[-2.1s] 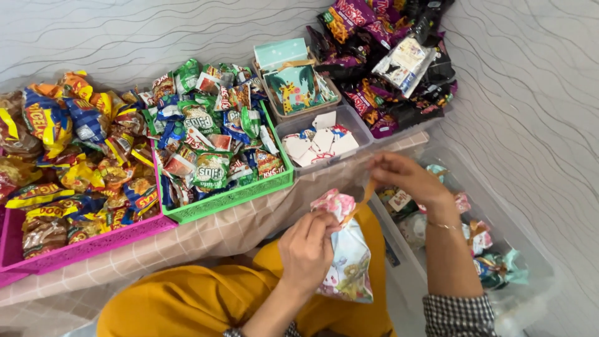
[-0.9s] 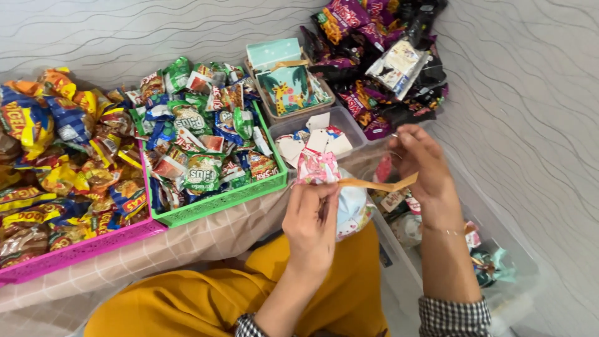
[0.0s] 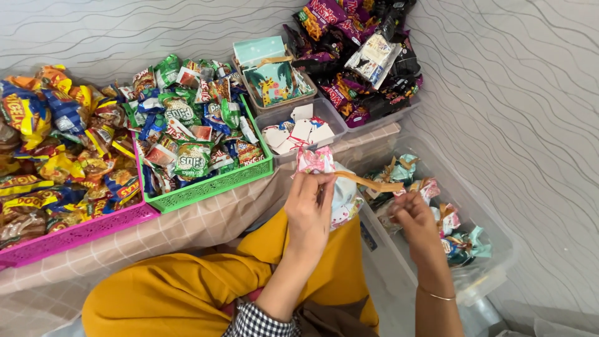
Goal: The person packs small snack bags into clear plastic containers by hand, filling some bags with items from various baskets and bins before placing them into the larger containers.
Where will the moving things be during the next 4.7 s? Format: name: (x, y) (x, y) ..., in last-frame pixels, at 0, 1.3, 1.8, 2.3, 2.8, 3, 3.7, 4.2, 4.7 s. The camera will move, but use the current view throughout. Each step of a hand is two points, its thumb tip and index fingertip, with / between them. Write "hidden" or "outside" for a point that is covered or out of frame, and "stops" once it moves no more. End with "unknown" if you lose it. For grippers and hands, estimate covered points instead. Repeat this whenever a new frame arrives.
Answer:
pink and pale blue ribbon goodie bag: (337, 192) (345, 191) (345, 192) (342, 192) (345, 189) (346, 189) (345, 203) (343, 211) (341, 206)
red birthday gift tag: hidden (361, 203) (360, 206) (359, 211) (352, 219) (350, 220) (358, 225) (361, 227) (350, 226)
left hand: (332, 179)/(332, 181) (357, 196)/(348, 194) (341, 192)/(340, 189) (340, 187)/(338, 191) (344, 187)/(341, 193) (345, 189)/(342, 194) (345, 197)/(338, 193) (341, 215)/(337, 218) (343, 206)/(337, 206)
right hand: (393, 209)/(395, 202) (367, 188)/(371, 184) (366, 193)/(374, 188) (373, 200)/(383, 184) (369, 218)/(382, 201) (362, 210)/(365, 188) (373, 196)/(369, 199) (381, 205)/(376, 211) (377, 206)/(379, 211)

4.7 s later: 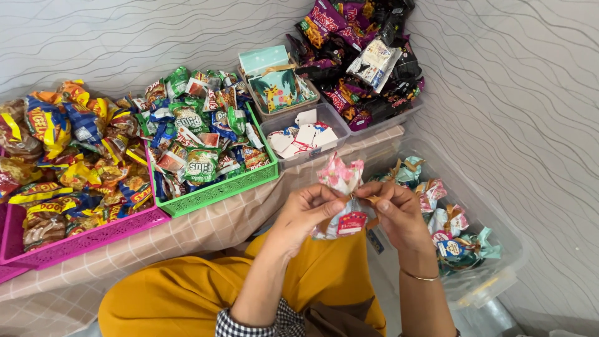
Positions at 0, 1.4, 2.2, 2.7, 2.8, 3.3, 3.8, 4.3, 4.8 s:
pink and pale blue ribbon goodie bag: (343, 204) (359, 207) (355, 209) (356, 205) (358, 207) (354, 200) (333, 218) (343, 225) (344, 223)
red birthday gift tag: (352, 223) (341, 217) (348, 206) (350, 201) (353, 204) (349, 219) (350, 219) (375, 221) (377, 214)
left hand: (344, 203)/(339, 204) (357, 189)/(356, 189) (361, 167)/(351, 165) (358, 173)/(349, 184) (360, 180)/(356, 192) (352, 185)/(357, 181) (346, 177)/(353, 184) (361, 186)/(364, 191) (364, 182)/(366, 187)
right hand: (378, 204)/(380, 208) (364, 177)/(367, 178) (365, 173)/(370, 146) (360, 171)/(360, 165) (361, 172)/(361, 173) (359, 185)/(371, 196) (362, 187)/(371, 196) (374, 179)/(369, 184) (369, 176)/(367, 179)

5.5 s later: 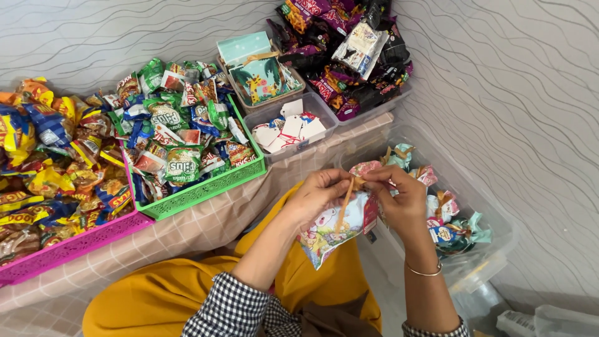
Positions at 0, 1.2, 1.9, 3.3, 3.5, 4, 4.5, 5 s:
pink and pale blue ribbon goodie bag: (339, 219) (325, 176) (324, 184) (321, 232) (322, 237) (322, 243) (332, 203) (320, 150)
red birthday gift tag: (371, 217) hidden (355, 172) (357, 199) (348, 200) (354, 228) (358, 202) (352, 197)
left hand: (351, 182)/(358, 181) (346, 191)/(343, 182) (322, 185)/(330, 176) (332, 207)/(324, 194) (327, 203)/(322, 197) (332, 220)/(323, 202) (329, 187)/(327, 188) (345, 177)/(338, 182)
right hand: (367, 180)/(367, 178) (344, 178)/(355, 167) (352, 178)/(348, 188) (320, 226)/(317, 227) (327, 229)/(335, 210) (355, 214)/(357, 216) (378, 178)/(373, 184) (390, 167)/(381, 171)

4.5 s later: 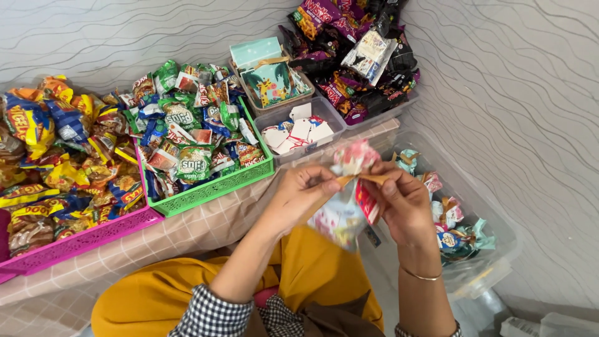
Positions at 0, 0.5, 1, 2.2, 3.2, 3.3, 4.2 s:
pink and pale blue ribbon goodie bag: (342, 201) (331, 150) (345, 165) (343, 164) (337, 160) (337, 163) (330, 168)
red birthday gift tag: (367, 201) (362, 195) (356, 189) (355, 190) (344, 194) (345, 196) (337, 197)
left hand: (340, 185)/(337, 186) (357, 175)/(349, 180) (347, 168)/(347, 169) (352, 176)/(339, 176) (334, 165)/(330, 168) (333, 167)/(328, 165) (320, 153)/(315, 155)
right hand: (386, 178)/(381, 184) (399, 167)/(390, 172) (357, 177)/(357, 172) (355, 161)/(356, 160) (337, 181)/(338, 174) (339, 183)/(337, 177) (356, 190)/(356, 190)

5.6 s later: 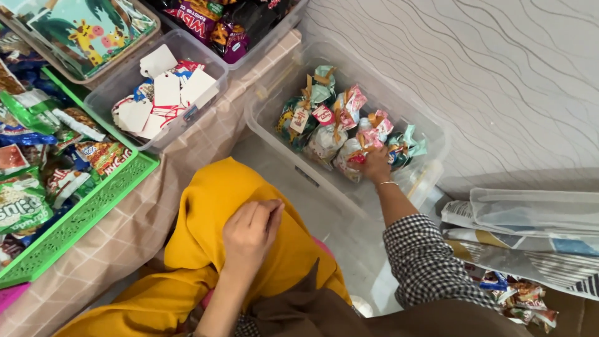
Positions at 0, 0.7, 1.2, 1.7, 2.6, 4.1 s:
pink and pale blue ribbon goodie bag: (356, 154) (352, 155) (343, 158) stops
red birthday gift tag: (358, 160) (361, 171) (351, 182) (330, 205) hidden hidden
flat teal giraffe gift bag: (84, 30) (84, 30) (84, 30) (84, 30) (83, 29) outside
left hand: (280, 203)/(277, 208) (280, 203)/(279, 206) (278, 204)/(276, 206) (102, 219)/(78, 205) (88, 205)/(75, 201) outside
right hand: (345, 164)/(379, 147) (354, 167)/(377, 145) (346, 164)/(350, 164) (190, 178)/(195, 175) (102, 24)/(94, 4) (39, 251)/outside

